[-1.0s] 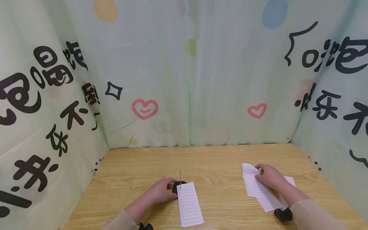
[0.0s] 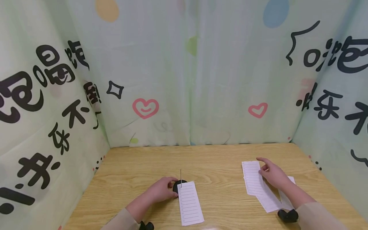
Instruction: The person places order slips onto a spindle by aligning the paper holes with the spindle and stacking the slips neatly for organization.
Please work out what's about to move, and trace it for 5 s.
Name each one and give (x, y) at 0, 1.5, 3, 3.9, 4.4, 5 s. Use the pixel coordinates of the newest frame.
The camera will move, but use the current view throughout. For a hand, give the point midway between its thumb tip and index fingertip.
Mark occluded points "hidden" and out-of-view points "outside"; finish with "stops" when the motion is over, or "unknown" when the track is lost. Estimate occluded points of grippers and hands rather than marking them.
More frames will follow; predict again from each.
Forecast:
white lined order slip: (253, 178) (225, 175) (195, 184) (190, 185) stops
left hand: (183, 186) (184, 186) (185, 169) (186, 167) stops
right hand: (261, 163) (233, 158) (204, 164) (198, 165) stops

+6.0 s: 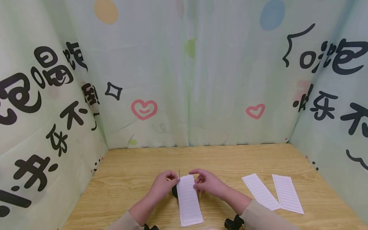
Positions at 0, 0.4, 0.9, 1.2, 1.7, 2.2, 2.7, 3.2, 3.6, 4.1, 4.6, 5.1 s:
white lined order slip: (189, 199) (190, 201) (191, 202) (186, 206) stops
white lined order slip: (260, 192) (260, 192) (260, 192) (260, 192) (260, 192) (260, 192) (258, 192) (258, 191) (258, 190) (254, 185) (242, 181) (224, 179)
left hand: (184, 178) (184, 183) (183, 185) (182, 184) (183, 186) stops
right hand: (196, 177) (196, 183) (197, 183) (204, 181) (235, 175) (257, 177) (259, 178) (258, 178) (259, 174) (257, 169) (247, 165) (231, 162)

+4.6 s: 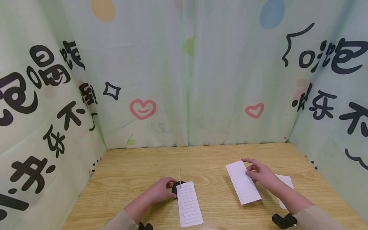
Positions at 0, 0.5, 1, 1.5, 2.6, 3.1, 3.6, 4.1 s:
white lined order slip: (243, 182) (225, 180) (207, 181) (197, 184) (189, 187) (188, 188) (188, 187) (189, 193)
left hand: (182, 187) (182, 188) (182, 187) (184, 183) (185, 168) (186, 168) (185, 167) (185, 174)
right hand: (247, 165) (231, 162) (214, 162) (204, 164) (197, 166) (197, 168) (196, 167) (196, 172)

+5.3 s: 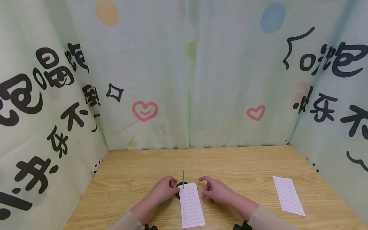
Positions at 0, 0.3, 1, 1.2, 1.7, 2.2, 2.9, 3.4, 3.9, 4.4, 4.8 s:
white lined order slip: (289, 195) (289, 195) (289, 195) (289, 195) (289, 195) (289, 195) (289, 195) (288, 194) (288, 194) (286, 196) (276, 192)
right hand: (204, 185) (213, 183) (240, 181) (245, 181) (253, 179) (268, 177) (289, 183) (289, 184) (289, 185) (288, 185) (284, 178)

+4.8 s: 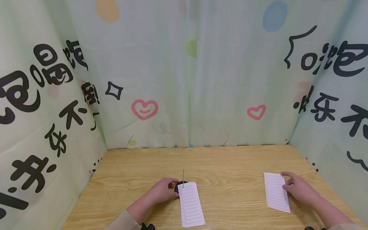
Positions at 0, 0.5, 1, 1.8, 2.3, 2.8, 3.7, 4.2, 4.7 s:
white lined order slip: (277, 192) (261, 184) (241, 182) (217, 181) (207, 181) (200, 184) (194, 184) stops
left hand: (184, 187) (184, 187) (184, 187) (184, 187) (184, 187) (183, 178) (188, 167) stops
right hand: (284, 178) (270, 169) (249, 166) (222, 163) (212, 163) (207, 165) (200, 167) stops

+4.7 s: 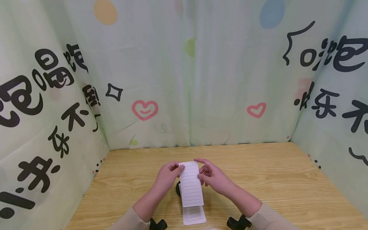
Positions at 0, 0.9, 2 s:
white lined order slip: (191, 184) (189, 186) (192, 201)
left hand: (189, 166) (187, 167) (188, 182)
right hand: (200, 166) (199, 168) (198, 183)

